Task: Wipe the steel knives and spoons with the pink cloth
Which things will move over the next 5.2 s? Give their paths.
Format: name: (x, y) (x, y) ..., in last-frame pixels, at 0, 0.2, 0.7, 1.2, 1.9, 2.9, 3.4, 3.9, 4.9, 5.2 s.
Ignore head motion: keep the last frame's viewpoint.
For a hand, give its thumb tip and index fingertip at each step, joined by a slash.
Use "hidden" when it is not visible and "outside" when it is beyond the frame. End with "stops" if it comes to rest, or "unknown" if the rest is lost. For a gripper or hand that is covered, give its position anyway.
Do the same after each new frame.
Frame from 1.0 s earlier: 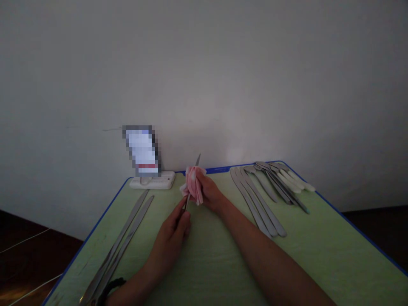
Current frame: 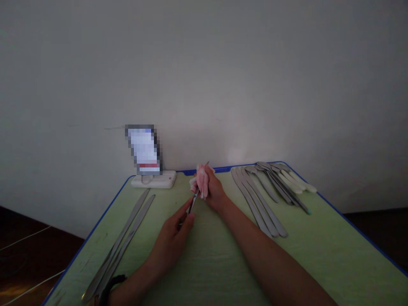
pink cloth: (201, 181) (208, 177) (207, 179) (200, 182) (207, 178) (204, 180) stops
steel table knife: (194, 199) (199, 201) (198, 201) (194, 200) (197, 202) (198, 208) stops
left hand: (195, 213)/(194, 199) (197, 215)/(198, 200) (195, 215)/(197, 201) (194, 214)/(193, 200) (197, 213)/(196, 201) (200, 219)/(201, 207) (202, 221)/(203, 208) (203, 222)/(203, 208) (200, 220)/(202, 210) (200, 219)/(202, 209)
right hand: (205, 162)/(198, 169) (212, 162)/(208, 166) (209, 161)/(206, 169) (202, 163)/(195, 171) (216, 164)/(204, 167) (207, 163)/(201, 172) (206, 162)/(199, 174) (205, 163)/(200, 174) (205, 165)/(198, 176) (205, 163)/(197, 177)

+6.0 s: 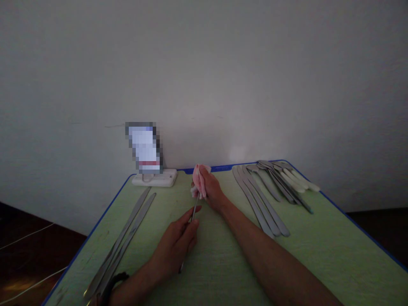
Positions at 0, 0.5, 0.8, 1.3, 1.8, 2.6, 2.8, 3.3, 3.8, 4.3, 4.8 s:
pink cloth: (199, 182) (196, 185) (196, 185) (197, 183) (205, 180) (202, 181) (205, 179) (204, 180) (203, 181) (210, 177) (209, 184)
steel table knife: (194, 210) (194, 208) (195, 208) (192, 210) (197, 210) (196, 210) (198, 210) (198, 210) (197, 211) (203, 213) (200, 213)
left hand: (200, 217)/(203, 208) (200, 217)/(201, 206) (201, 218)/(202, 207) (200, 213)/(201, 206) (202, 218)/(204, 210) (203, 219)/(203, 209) (203, 220)/(203, 211) (203, 221)/(203, 211) (202, 221)/(202, 211) (205, 230)/(209, 217) (204, 226)/(205, 216)

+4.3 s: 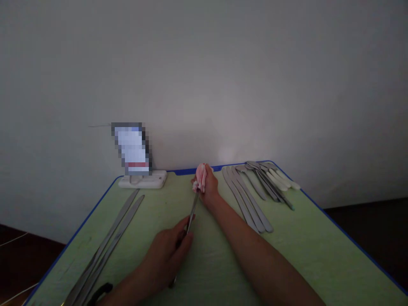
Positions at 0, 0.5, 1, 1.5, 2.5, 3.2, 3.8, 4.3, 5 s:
pink cloth: (200, 178) (198, 184) (205, 178) (206, 179) (207, 180) (197, 184) (209, 179) (203, 182) (194, 189)
steel table knife: (192, 213) (190, 213) (190, 208) (185, 213) (191, 215) (188, 209) (194, 213) (192, 205) (195, 190)
left hand: (193, 230)/(198, 217) (192, 225)/(195, 216) (188, 227)/(190, 230) (180, 228)/(177, 242) (187, 233)/(186, 242) (185, 225)/(187, 231) (188, 231)/(182, 242) (185, 224)/(182, 232) (181, 220)/(182, 226)

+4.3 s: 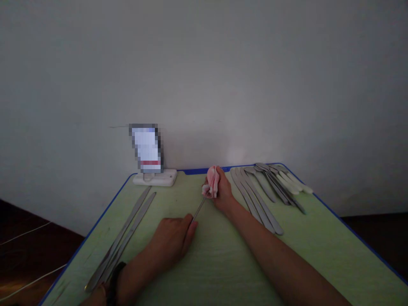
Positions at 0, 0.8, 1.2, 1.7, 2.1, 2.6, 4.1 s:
pink cloth: (212, 182) (203, 189) (198, 193) (206, 188) (224, 177) (226, 176) (215, 179)
steel table knife: (201, 204) (204, 190) (201, 189) (203, 203) (208, 211) (204, 202) (206, 202)
left hand: (194, 221)/(191, 229) (190, 217)/(191, 223) (192, 215)/(192, 225) (197, 227)/(187, 237) (197, 241)/(183, 247) (193, 219)/(189, 239) (198, 222)/(196, 233)

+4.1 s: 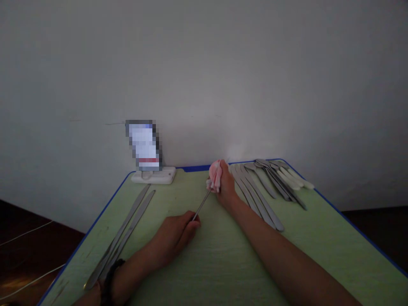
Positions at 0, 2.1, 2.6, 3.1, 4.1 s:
pink cloth: (215, 176) hidden (197, 192) stops
steel table knife: (205, 199) (204, 184) stops

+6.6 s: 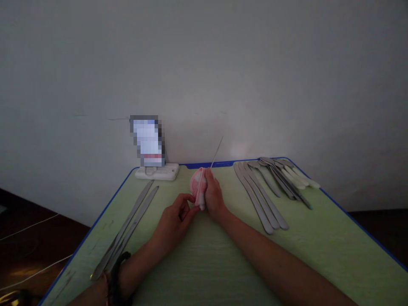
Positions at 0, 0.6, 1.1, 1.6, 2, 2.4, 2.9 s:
pink cloth: (198, 187) (199, 187) (199, 187) (194, 193) (194, 207) (223, 210) (202, 214)
steel table knife: (208, 174) (208, 175) (210, 175) (205, 173) (181, 184) (180, 206) (174, 209)
left hand: (196, 206)/(194, 201) (196, 204)/(193, 204) (196, 205)/(198, 212) (184, 196)/(182, 198) (177, 192)/(178, 204) (178, 193)/(176, 216) (176, 194)/(174, 217)
right hand: (207, 166)/(202, 182) (199, 173)/(202, 182) (206, 168)/(203, 180) (197, 175)/(195, 184) (184, 198)/(191, 206) (218, 217)/(220, 211) (201, 221)/(205, 211)

